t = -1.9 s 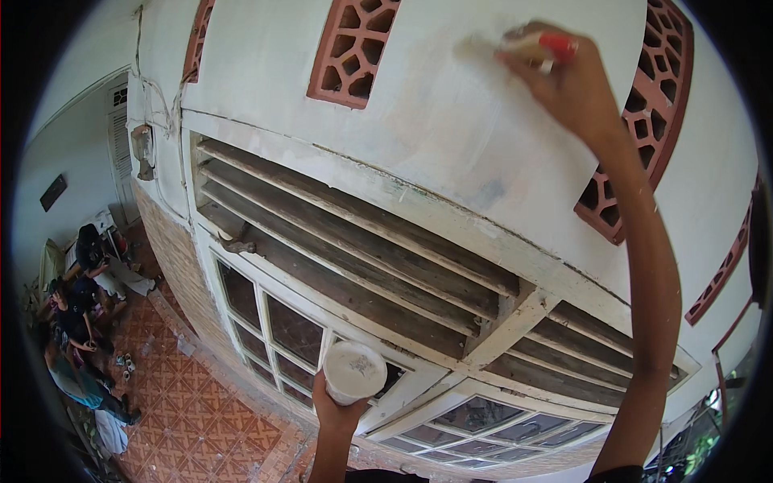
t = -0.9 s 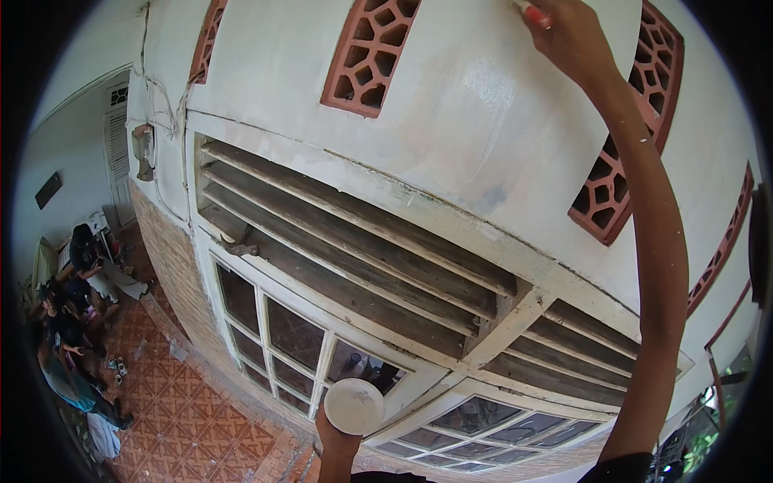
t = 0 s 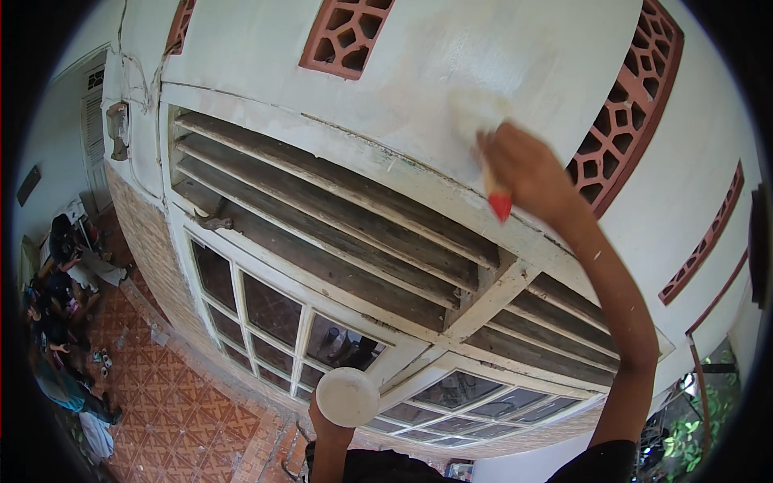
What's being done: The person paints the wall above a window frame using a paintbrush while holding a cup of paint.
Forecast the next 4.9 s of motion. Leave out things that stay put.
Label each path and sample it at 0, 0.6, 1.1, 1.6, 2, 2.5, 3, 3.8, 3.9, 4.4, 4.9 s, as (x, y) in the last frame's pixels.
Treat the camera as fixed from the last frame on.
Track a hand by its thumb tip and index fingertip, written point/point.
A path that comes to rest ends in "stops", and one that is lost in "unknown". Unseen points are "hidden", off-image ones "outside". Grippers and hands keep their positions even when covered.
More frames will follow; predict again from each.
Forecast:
wooden paintbrush with red tip: (488, 155) (485, 200) (535, 119) (589, 51) (614, 74) (636, 81) (639, 52) (504, 285) (504, 321) (437, 407) (472, 392)
white plastic paint cup: (347, 397) (346, 399) (350, 400) (350, 395) (350, 393) (360, 393) (372, 387) (348, 392) (359, 392) (396, 415) (409, 398)
left hand: (318, 389)/(333, 377) (364, 404)/(338, 380) (374, 405)/(345, 382) (381, 406)/(348, 378) (377, 407)/(348, 379) (391, 409)/(363, 382) (392, 400)/(372, 373) (323, 384)/(337, 371) (330, 382)/(347, 370) (367, 396)/(380, 397) (387, 388)/(406, 379)
right hand: (493, 166)/(486, 142) (492, 202)/(483, 184) (541, 135)/(536, 110) (580, 52)/(582, 39) (599, 73)/(603, 63) (614, 93)/(617, 77) (628, 51)/(631, 46) (500, 298)/(495, 278) (493, 330)/(501, 310) (426, 410)/(429, 400) (465, 389)/(470, 387)

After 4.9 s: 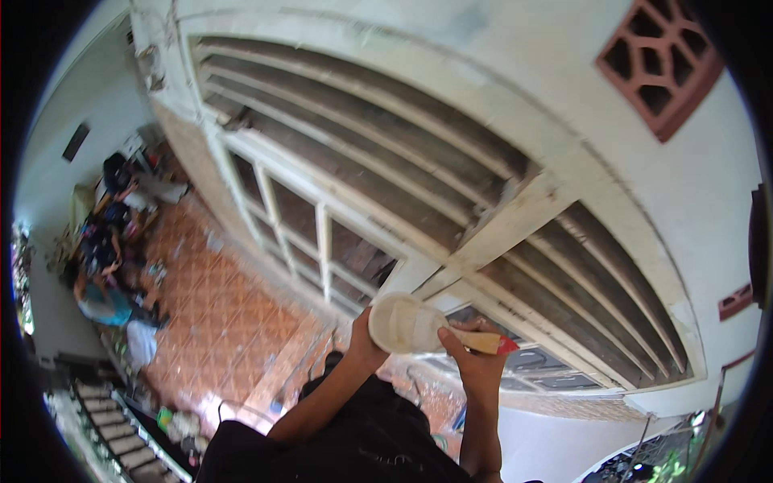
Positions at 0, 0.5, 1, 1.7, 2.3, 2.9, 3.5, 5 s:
wooden paintbrush with red tip: (454, 337) (635, 193) hidden hidden hidden hidden hidden hidden
white plastic paint cup: (397, 322) (473, 181) (453, 134) (388, 258) (346, 251) (324, 249) (324, 245) (307, 239)
left hand: (374, 304)/(400, 300) (425, 165)/(464, 161) (400, 125)/(436, 119) (346, 251)/(372, 244) (309, 252)/(335, 243) (291, 252)/(314, 243) (291, 250)/(312, 239) (275, 247)/(296, 235)
right hand: (447, 330)/(455, 330) (625, 192)/(641, 195) unknown

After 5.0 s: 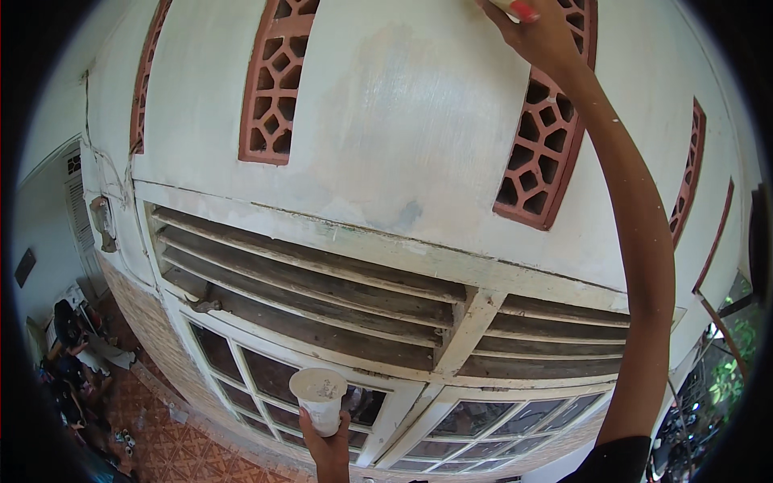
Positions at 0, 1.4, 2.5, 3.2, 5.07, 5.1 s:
wooden paintbrush with red tip: (507, 6) (377, 101) (382, 20) (338, 91) (503, 447) (503, 447)
white plastic paint cup: (320, 398) (316, 406) (319, 410) (320, 411) (465, 460) (466, 461)
left hand: (297, 411)/(307, 398) (293, 418)/(307, 405) (294, 422)/(308, 410) (294, 424)/(309, 411) (437, 448)/(454, 445) (438, 448)/(455, 445)
right hand: (486, 11)/outside (369, 111)/(358, 102) (373, 27)/(369, 19) (345, 96)/(320, 86) (491, 450)/(493, 442) (492, 451)/(493, 443)

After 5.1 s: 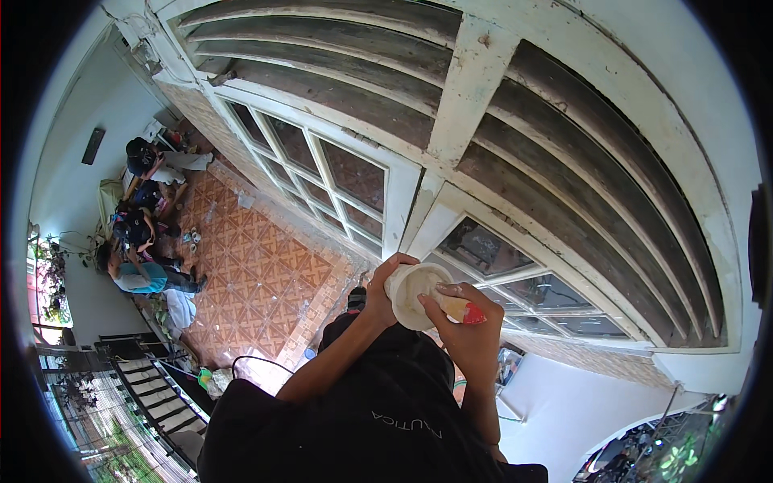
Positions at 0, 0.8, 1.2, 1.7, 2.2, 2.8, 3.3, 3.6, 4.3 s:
wooden paintbrush with red tip: (449, 307) (480, 300) (455, 293) (421, 70) hidden hidden hidden hidden hidden
white plastic paint cup: (415, 296) (416, 285) (404, 287) (329, 109) outside (183, 17) (168, 79) (179, 87) (204, 111)
left hand: (390, 258)/(416, 266) (391, 266)/(416, 257) (377, 268)/(402, 258) (280, 110)/(333, 91) outside (159, 36)/(179, 20) (145, 102)/(165, 85) (155, 107)/(175, 93) (178, 132)/(200, 116)
right hand: (429, 300)/(443, 291) (481, 299)/(491, 295) (463, 290)/(463, 284) (419, 54)/(436, 62) unknown

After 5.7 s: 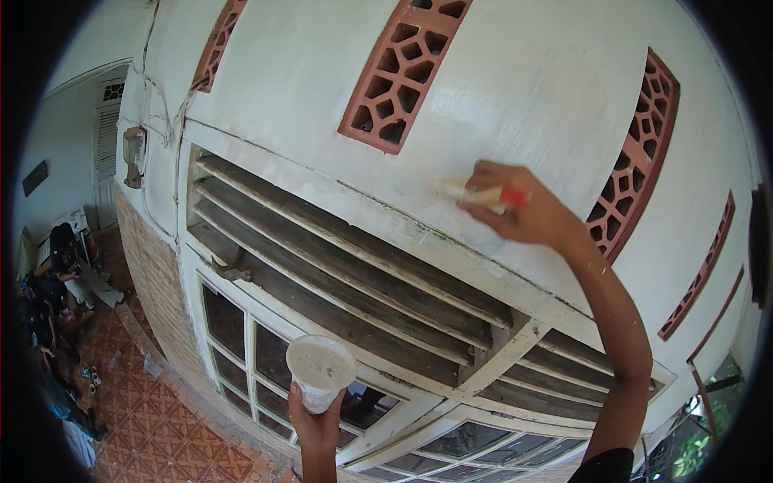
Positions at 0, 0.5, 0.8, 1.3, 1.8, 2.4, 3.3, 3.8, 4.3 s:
wooden paintbrush with red tip: (481, 196) (472, 225) (545, 125) (502, 117) (467, 119) (486, 150) (592, 51) (532, 204) (555, 165)
white plastic paint cup: (320, 372) (329, 381) (337, 383) (352, 388) (330, 393) (339, 392) (363, 399) (352, 399) (363, 396)
left hand: (288, 385)/(303, 365) (296, 392)/(311, 374) (307, 394)/(322, 375) (319, 397)/(335, 378) (295, 405)/(308, 386) (311, 404)/(327, 391) (334, 408)/(352, 396) (322, 408)/(334, 393) (336, 401)/(353, 392)
right hand: (472, 206)/(483, 197) (473, 228)/(473, 217) (530, 128)/(533, 119) (490, 117)/(500, 114) (458, 125)/(466, 115) (477, 157)/(479, 137) (580, 53)/(583, 47) (524, 214)/(529, 208) (560, 174)/(553, 160)

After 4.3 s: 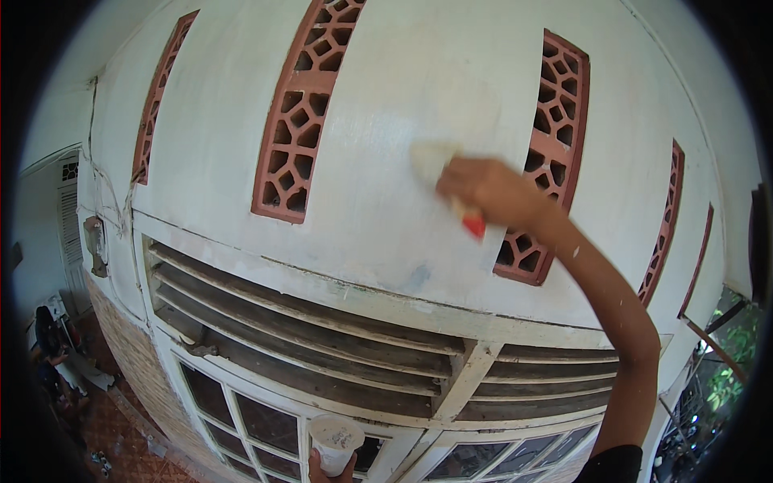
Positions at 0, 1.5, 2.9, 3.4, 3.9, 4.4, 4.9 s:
wooden paintbrush with red tip: (452, 193) (468, 348) hidden hidden (500, 464) (542, 437) (547, 444)
white plastic paint cup: (336, 443) (361, 445) hidden (460, 479) (468, 480) (484, 463) (498, 471)
left hand: (311, 451)/(327, 441) (331, 451)/(344, 437) (427, 475)/(434, 472) (442, 479)/(446, 476) (455, 480)/(459, 477) (472, 466)/(468, 453) (484, 474)/(485, 465)
right hand: (459, 200)/(447, 189) (472, 355)/(471, 352) (482, 470)/(476, 468) (487, 471)/(483, 471) (499, 462)/(495, 467) (553, 424)/(547, 428) (547, 437)/(547, 445)

